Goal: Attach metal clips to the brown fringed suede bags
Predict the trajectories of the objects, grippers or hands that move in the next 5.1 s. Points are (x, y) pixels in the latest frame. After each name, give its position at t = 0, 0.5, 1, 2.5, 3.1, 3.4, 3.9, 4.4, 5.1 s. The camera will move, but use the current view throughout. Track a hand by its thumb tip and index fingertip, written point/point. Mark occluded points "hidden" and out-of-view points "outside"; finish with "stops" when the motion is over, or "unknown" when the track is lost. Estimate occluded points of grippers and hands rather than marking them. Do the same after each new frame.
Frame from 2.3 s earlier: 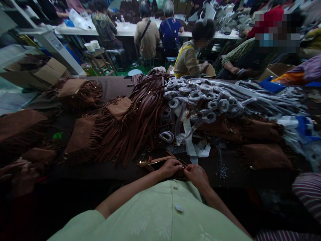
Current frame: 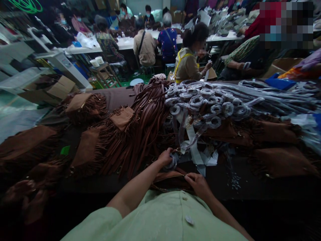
brown fringed suede bag: (172, 181) (172, 181) (174, 183) (175, 185) (181, 185) (180, 186) (178, 188) stops
coiled strap in white wrap with metal clip: (171, 161) (180, 166) (180, 169) (184, 171) (178, 161) (177, 161) (175, 169) stops
left hand: (170, 159)/(173, 152) (178, 166)/(185, 162) (179, 169)/(184, 165) (189, 175)/(187, 173) (188, 169)/(188, 169) (189, 170)/(188, 170) (192, 177)/(191, 174) (193, 180)/(190, 174) (192, 184)/(189, 176)
right hand: (186, 176)/(184, 180) (187, 171)/(185, 173) (189, 172)/(186, 172) (186, 175)/(185, 177) (198, 170)/(199, 167) (202, 165)/(202, 163) (193, 176)/(191, 176) (192, 177)/(190, 178) (192, 180)/(191, 183)

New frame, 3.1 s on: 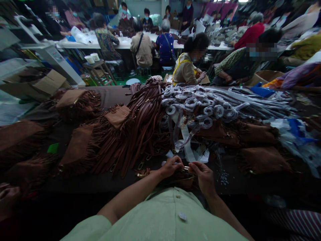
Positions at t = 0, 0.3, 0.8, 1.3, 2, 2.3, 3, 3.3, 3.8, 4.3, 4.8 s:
brown fringed suede bag: (175, 180) (174, 180) (172, 183) (172, 183) (170, 184) (170, 185) (168, 181) (166, 181) (170, 180) (169, 180) (165, 182)
coiled strap in white wrap with metal clip: (173, 157) (171, 158) (170, 165) (170, 165) (171, 166) (171, 167) (174, 170) (173, 167) (180, 162) (170, 179) hidden
left hand: (182, 164)/(182, 165) (183, 166)/(182, 166) (185, 172)/(184, 170) (186, 174)/(183, 170) (186, 178)/(183, 172) (186, 179)/(182, 173) (172, 173)/(175, 169) (173, 171)/(174, 168) (166, 173)/(168, 171) (166, 166)/(170, 165) (146, 185)/(151, 175)
right hand: (191, 164)/(192, 163) (195, 160)/(194, 159) (186, 171)/(185, 172) (185, 172)/(184, 173) (185, 175)/(184, 178) (185, 176)/(183, 178) (184, 175)/(182, 174) (177, 173)/(175, 165) (185, 169)/(185, 162) (176, 182)/(175, 180) (156, 178)/(156, 176)

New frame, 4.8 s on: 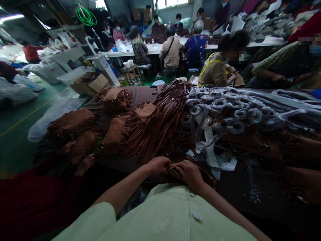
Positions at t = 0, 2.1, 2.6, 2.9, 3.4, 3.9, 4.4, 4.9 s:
brown fringed suede bag: (145, 112) (145, 112) (153, 126) (158, 136) (169, 155) (171, 158) (178, 168) (181, 173)
left hand: (166, 173)/(171, 166) (169, 152)/(168, 151) unknown

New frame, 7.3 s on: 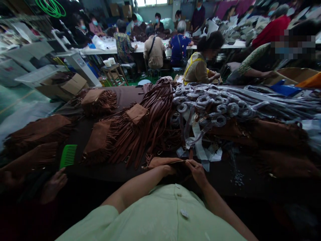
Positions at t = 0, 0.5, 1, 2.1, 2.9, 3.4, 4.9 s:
left hand: (171, 175)/(181, 162) (183, 163)/(183, 165) (186, 168)/(186, 169) (186, 168)/(187, 169) (182, 173)/(184, 172) (182, 174)/(184, 173) (181, 165)/(181, 168)
right hand: (186, 162)/(184, 162) (187, 155)/(183, 157) (184, 163)/(183, 162) (237, 149)/(235, 149) (233, 154)/(234, 153) (226, 154)/(226, 154) (181, 166)/(179, 167)

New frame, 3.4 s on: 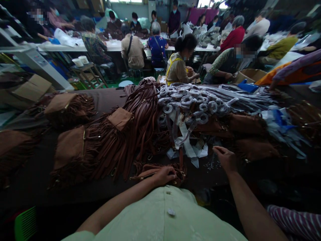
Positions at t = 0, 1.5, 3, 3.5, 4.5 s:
left hand: (175, 177)/(176, 176) (173, 168)/(173, 171) (163, 150)/(163, 146) (171, 156)/(173, 156) (172, 166)/(172, 165)
right hand: (212, 149)/(212, 149) (173, 169)/(171, 170) (172, 169)/(170, 172) (173, 165)/(172, 169) (171, 167)/(172, 169)

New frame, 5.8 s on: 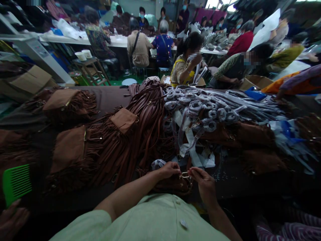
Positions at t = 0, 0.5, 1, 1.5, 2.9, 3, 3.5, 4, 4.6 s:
brown fringed suede bag: (173, 185) (174, 186) (173, 188) (172, 189) (166, 187) (164, 188) (167, 191) (168, 191) (165, 193)
coiled strap in white wrap with metal clip: (159, 165) (159, 166) (159, 166) (161, 167) (164, 166) (162, 167) (176, 167) (174, 171) (171, 176)
left hand: (182, 172)/(180, 172) (182, 174)/(180, 173) (183, 174)/(181, 173) (183, 176)/(183, 172) (168, 168)/(170, 160) (160, 166)/(165, 158) (172, 171)/(173, 156) (161, 179)/(163, 178) (161, 173)/(162, 173)
right hand: (193, 171)/(191, 168) (193, 170)/(192, 168) (193, 170)/(193, 167) (185, 174)/(184, 174) (184, 176)/(183, 178) (183, 175)/(183, 178) (180, 167)/(180, 161) unknown

